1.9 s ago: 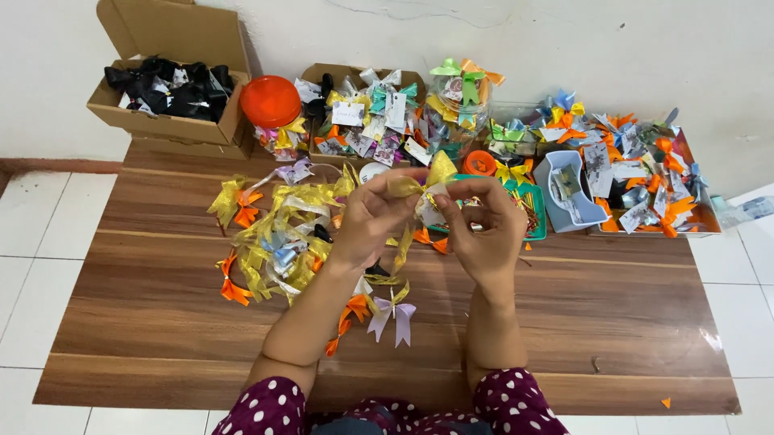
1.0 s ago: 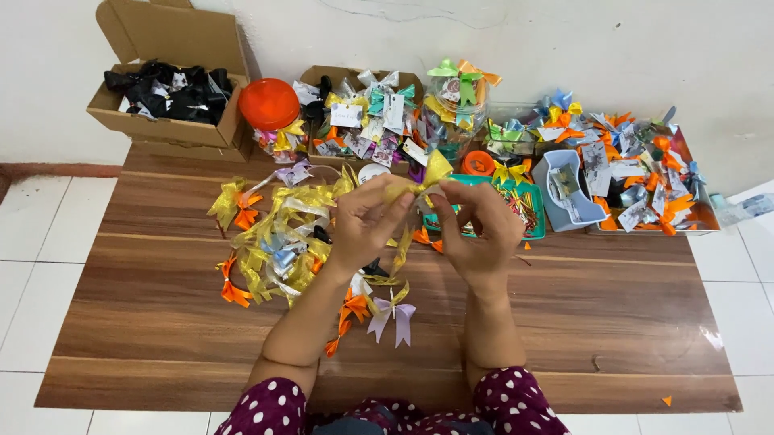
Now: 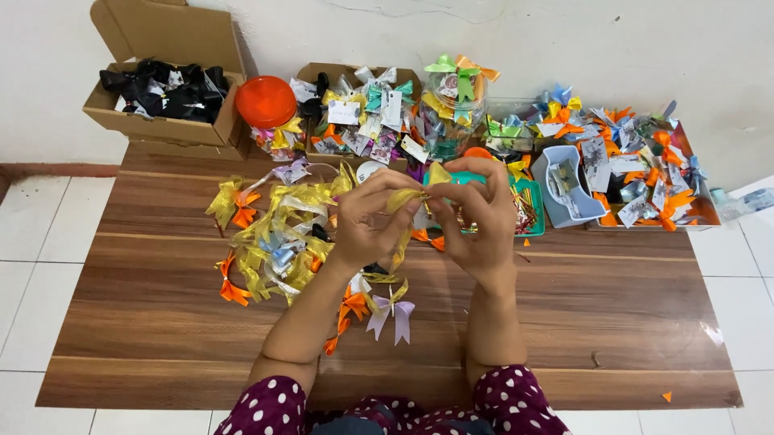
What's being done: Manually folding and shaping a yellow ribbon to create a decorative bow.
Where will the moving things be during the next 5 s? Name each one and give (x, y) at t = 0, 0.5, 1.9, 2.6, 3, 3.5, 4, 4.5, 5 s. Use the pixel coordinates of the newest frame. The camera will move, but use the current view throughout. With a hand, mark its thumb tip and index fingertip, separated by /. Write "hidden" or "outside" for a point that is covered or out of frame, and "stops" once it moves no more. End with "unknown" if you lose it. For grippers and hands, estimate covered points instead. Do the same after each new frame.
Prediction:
yellow ribbon bow with white tag: (423, 193) (421, 194) (421, 191) (410, 192) (418, 201) (427, 204) (427, 208) stops
left hand: (417, 197)/(422, 204) (417, 194)/(425, 199) (421, 193)/(414, 191) (408, 190)/(393, 177) (428, 198)/(414, 185) (425, 205)/(416, 192) (428, 210)/(420, 188) (424, 201)/(412, 193) (426, 206)/(422, 199)
right hand: (436, 190)/(427, 189) (428, 188)/(423, 182) (430, 187)/(430, 185) (420, 203)/(417, 190) (423, 191)/(421, 198) (429, 197)/(429, 177) (432, 201)/(431, 197) (438, 196)/(430, 192) (439, 196)/(428, 200)

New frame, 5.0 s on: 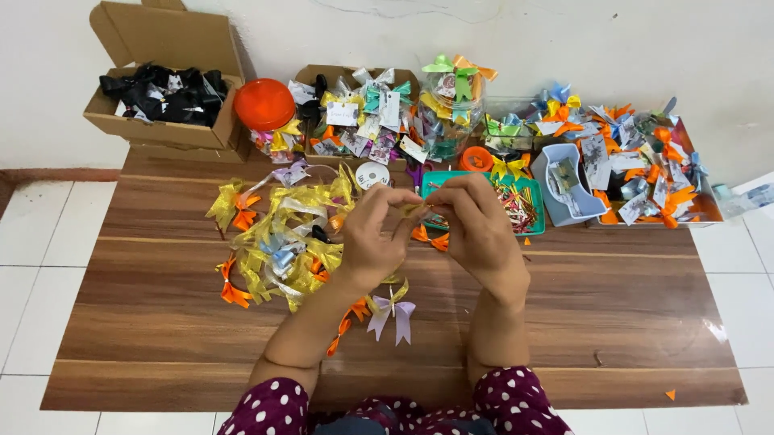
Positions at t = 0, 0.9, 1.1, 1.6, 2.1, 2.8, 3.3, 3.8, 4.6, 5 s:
yellow ribbon bow with white tag: (421, 210) (429, 198) (426, 195) (427, 196) (423, 192) (414, 181) (414, 177) stops
left hand: (423, 207)/(420, 200) (423, 193)/(422, 174) (427, 200)/(425, 193) (425, 201)/(420, 194) (420, 186)/(412, 196) (415, 177)/(416, 183) (403, 165)/(403, 166) (414, 180)/(394, 153) (405, 176)/(390, 155) (405, 177)/(391, 157)
right hand: (437, 197)/(426, 201) (440, 191)/(442, 175) (433, 195)/(439, 174) (433, 193)/(450, 168) (431, 192)/(450, 148) (422, 184)/(453, 136) (425, 187)/(462, 127) (431, 178)/(466, 122) stops

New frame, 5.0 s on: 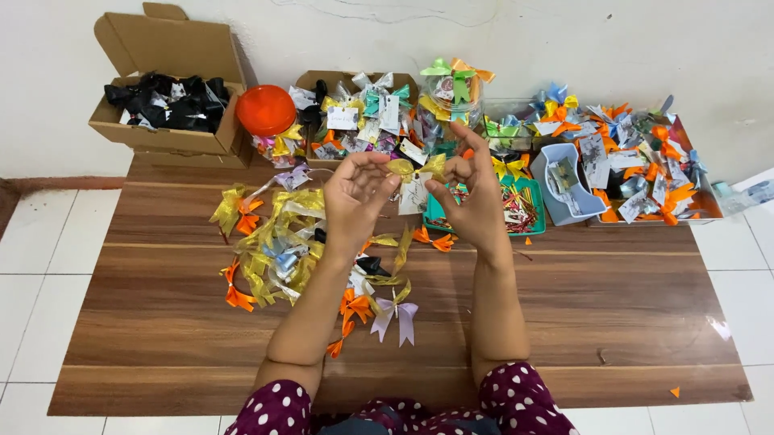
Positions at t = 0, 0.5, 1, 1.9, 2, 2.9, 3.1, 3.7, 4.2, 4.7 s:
yellow ribbon bow with white tag: (415, 176) (416, 173) (414, 170) (409, 160) (409, 160) (407, 158) (405, 155) (396, 146) (366, 114) (328, 109)
left hand: (400, 177)/(385, 158) (405, 175)/(368, 146) (404, 172)/(379, 156) (392, 167)/(371, 150) (387, 161)/(378, 157) (396, 170)/(380, 166) (391, 168)/(381, 169) (388, 164)/(357, 138) (290, 146)/(264, 127) (286, 146)/(269, 129)
right hand: (428, 180)/(455, 126) (429, 177)/(456, 127) (425, 171)/(460, 124) (418, 181)/(453, 122) (419, 182)/(454, 122) (417, 178)/(454, 124) (416, 177)/(454, 124) (409, 178)/(444, 124) (386, 132)/(403, 108) (354, 122)/(369, 93)

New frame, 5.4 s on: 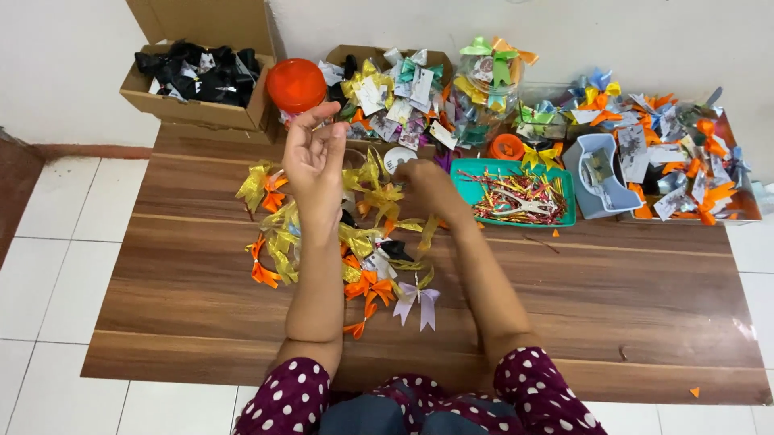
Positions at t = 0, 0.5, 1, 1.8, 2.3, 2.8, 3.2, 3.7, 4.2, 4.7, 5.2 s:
sheer yellow ribbon strip: hidden (381, 172) (423, 199) (485, 185) (494, 168) (490, 157) (454, 170) (468, 179) (464, 145) (469, 183) (462, 176)
left hand: (340, 125)/(330, 108) (360, 131)/(353, 114) (437, 190)/(431, 190) (430, 189)/(442, 189) (466, 196)/(446, 190) (453, 179)/(443, 182) (430, 167)/(408, 139) (454, 214)/(451, 144) (444, 179)/(439, 168) (468, 206)/(461, 176) (458, 188)/(451, 173)
right hand: (405, 200)/(400, 181) (389, 182)/(392, 177) (436, 197)/(442, 170) (562, 204)/(569, 161) (508, 236)/(543, 149) (496, 202)/(532, 140) (461, 202)/(499, 142) (459, 212)/(478, 141) (487, 197)/(523, 139) (459, 184)/(470, 159) (460, 190)/(483, 153)

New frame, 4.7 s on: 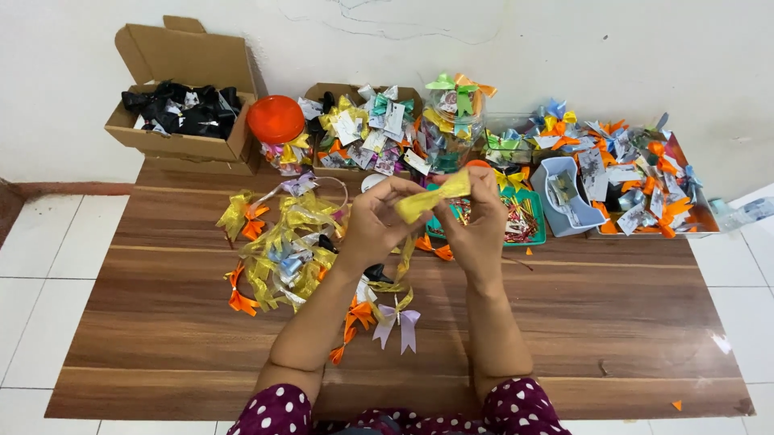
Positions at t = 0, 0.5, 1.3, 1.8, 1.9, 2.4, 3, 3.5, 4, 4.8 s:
left hand: (434, 217)/(426, 190) (424, 201)/(418, 188) (434, 210)/(431, 199) (432, 211)/(432, 202) (434, 214)/(434, 202) (426, 215)/(429, 202) (431, 219)/(435, 199) (426, 204)/(424, 193) (428, 214)/(436, 206) (431, 206)/(439, 197)
right hand: (424, 197)/(433, 174) (426, 202)/(444, 168) (437, 204)/(455, 161) (448, 192)/(443, 191) (449, 192)/(445, 191) (443, 206)/(436, 197) (442, 215)/(437, 210) (435, 217)/(460, 160) (437, 208)/(460, 158) (432, 216)/(452, 165)

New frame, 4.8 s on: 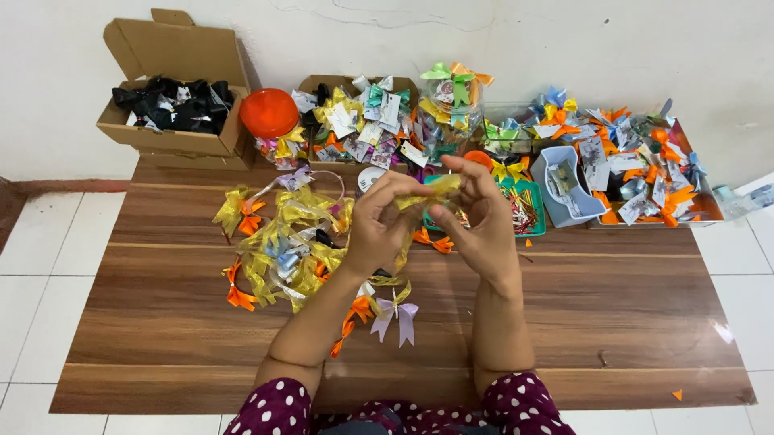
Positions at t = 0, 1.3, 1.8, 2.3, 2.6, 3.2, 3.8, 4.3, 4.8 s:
sheer yellow ribbon strip: (433, 191) (432, 192) (426, 189) (433, 186) (442, 176) (437, 182) (431, 189) (432, 187) (439, 173)
left hand: (426, 200)/(433, 190) (426, 214)/(423, 177) (429, 220)/(426, 172) (409, 191)/(416, 185) (415, 193)/(414, 187) (414, 190)/(415, 184) (429, 207)/(420, 188) (433, 211)/(427, 200) (420, 193)/(412, 170)
right hand: (426, 209)/(446, 157) (442, 190)/(446, 170) (451, 183)/(459, 156) (445, 188)/(453, 155) (472, 177)/(490, 145) (436, 187)/(443, 156) (435, 197)/(446, 165) (449, 183)/(452, 175) (465, 179)/(477, 155)

